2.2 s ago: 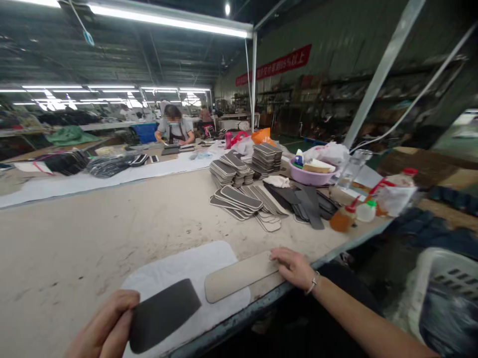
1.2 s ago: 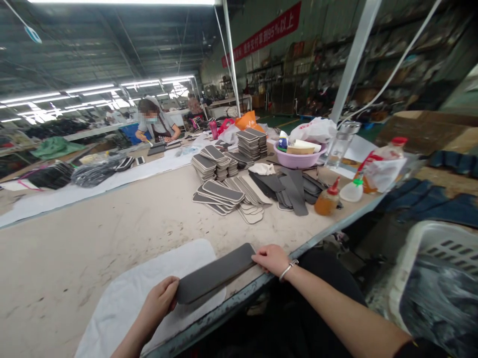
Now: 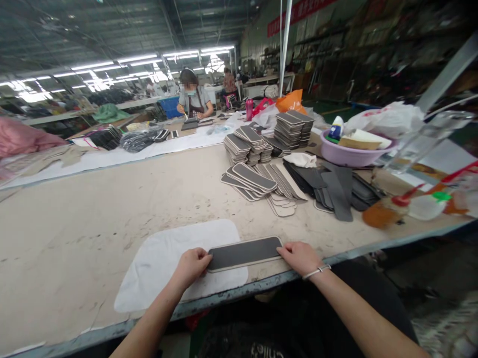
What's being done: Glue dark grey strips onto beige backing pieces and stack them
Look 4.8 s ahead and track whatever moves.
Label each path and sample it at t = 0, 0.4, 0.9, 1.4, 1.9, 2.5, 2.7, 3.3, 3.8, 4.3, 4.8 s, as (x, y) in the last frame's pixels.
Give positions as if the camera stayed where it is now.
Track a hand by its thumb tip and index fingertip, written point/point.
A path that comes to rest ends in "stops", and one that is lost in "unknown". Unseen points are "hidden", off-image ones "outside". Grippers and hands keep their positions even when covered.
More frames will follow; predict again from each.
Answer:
dark grey strip: (244, 253) (245, 252) (245, 251) (244, 251) (242, 252) (248, 252) (248, 252) (248, 252) (248, 252) (248, 252) (261, 252)
left hand: (211, 255)/(208, 263) (212, 254)/(208, 263) (210, 255)/(208, 260) (206, 270)/(215, 262) (205, 270)/(215, 262) (207, 272)/(215, 264) (208, 272)/(215, 263) (250, 270)/(252, 244) (219, 275)/(222, 250) (220, 274)/(223, 250) (224, 258)/(229, 239)
right hand: (279, 247)/(285, 260) (280, 247)/(284, 259) (279, 248)/(285, 260) (278, 248)/(286, 260) (278, 247)/(285, 260) (209, 293)/(210, 257) (238, 274)/(240, 246) (263, 263)/(268, 236) (262, 263)/(268, 236) (269, 259)/(269, 233) (281, 214)/(279, 216)

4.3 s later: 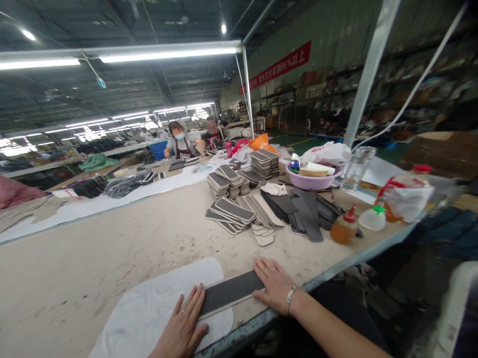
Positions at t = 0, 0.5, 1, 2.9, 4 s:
dark grey strip: (230, 291) (240, 289) (250, 245) (236, 213) (213, 220)
beige backing piece: (230, 293) (237, 293) (244, 251) (235, 215) (212, 222)
small stack of grey-on-beige pieces: (230, 215) (230, 215) (230, 215) (238, 215) (209, 226)
left hand: (204, 328)/(206, 295) (207, 305)/(213, 281) (227, 248)/(226, 256) (232, 205)/(232, 209) (216, 216)/(211, 218)
right hand: (252, 297)/(251, 267) (258, 246)/(258, 248) (268, 247)/(263, 250) (265, 260)/(258, 258) (264, 261)/(255, 258)

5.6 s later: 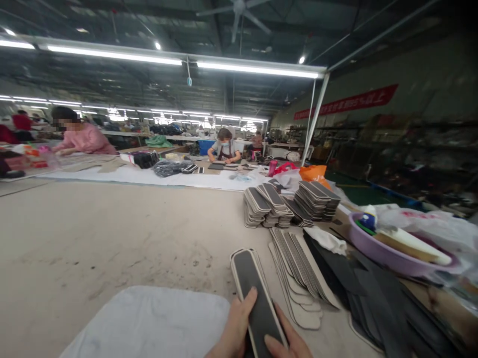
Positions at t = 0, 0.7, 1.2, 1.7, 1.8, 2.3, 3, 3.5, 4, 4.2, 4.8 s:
dark grey strip: (258, 303) (234, 218) (236, 215) stops
beige backing piece: (258, 303) (234, 218) (236, 216) stops
small stack of grey-on-beige pieces: (256, 305) (234, 222) (236, 220) stops
beige backing piece: (317, 271) (317, 271) (317, 271) (317, 271) (317, 271) (317, 271) (317, 264) (275, 324) (328, 268) (354, 285) (353, 293)
bunch of dark grey strips: (388, 308) (388, 308) (388, 308) (388, 308) (388, 308) (388, 308) (388, 308) (388, 308) (388, 308) (388, 308) (375, 290)
left hand: (253, 286)/(259, 284) (235, 272)/(244, 278) (242, 274)/(250, 281) (246, 277)/(246, 280) (246, 278)/(245, 279) (257, 284)/(257, 286) (274, 308)/(269, 301) (255, 287)/(259, 283) (301, 256)/(296, 248) (329, 276)/(315, 261) outside
right hand: (269, 333)/(266, 299) (231, 218)/(233, 218) unknown

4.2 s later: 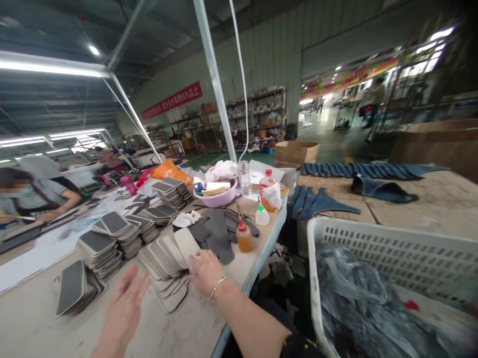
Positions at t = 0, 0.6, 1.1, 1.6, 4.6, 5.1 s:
bunch of dark grey strips: (217, 234) (210, 231) (207, 234) (213, 242) hidden outside
left hand: (139, 274)/(134, 269) (187, 322)/(188, 319) (187, 320)/(190, 323) (180, 322)/(184, 325) unknown
right hand: (190, 271)/(190, 254) (206, 251)/(220, 232) (202, 255)/(219, 231) (209, 251)/(213, 248) (227, 256)/(236, 239) unknown

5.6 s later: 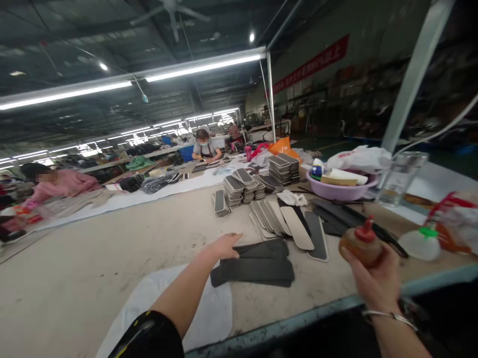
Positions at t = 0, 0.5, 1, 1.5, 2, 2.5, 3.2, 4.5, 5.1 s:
bunch of dark grey strips: (254, 266) (254, 255) stops
dark grey strip: hidden (258, 268) (257, 290) (274, 275) (209, 296) (204, 296) (212, 301) stops
amber glue bottle with red nozzle: (361, 248) (324, 242) (305, 243) (298, 246) (286, 253) (232, 307) (215, 329) (261, 292) (230, 327)
left hand: (239, 257)/(245, 235) (235, 280)/(239, 265) (231, 314)/(237, 309) (246, 277)/(249, 275) (183, 325)/(188, 316) (175, 335)/(181, 330) (178, 345)/(185, 339) stops
right hand: (344, 249)/(374, 237) (322, 249)/(329, 235) (307, 251)/(308, 234) (300, 255)/(301, 237) (284, 262)/(289, 244) (225, 322)/(235, 300) (213, 351)/(202, 336) (266, 309)/(258, 292) (236, 348)/(222, 331)

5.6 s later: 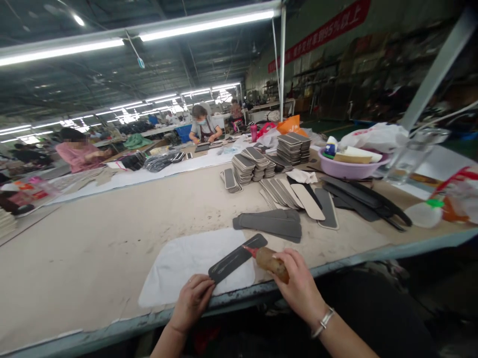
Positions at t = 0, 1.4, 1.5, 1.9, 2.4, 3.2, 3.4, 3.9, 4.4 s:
amber glue bottle with red nozzle: (270, 262) (286, 255) (285, 252) (279, 252) (283, 248) (289, 252) (297, 245) (292, 248) (332, 212)
right hand: (276, 271)/(274, 257) (291, 265)/(288, 250) (292, 261)/(289, 248) (282, 262)/(281, 247) (288, 257)/(287, 243) (293, 261)/(293, 247) (299, 253)/(303, 241) (295, 255)/(299, 242) (334, 211)/(337, 206)

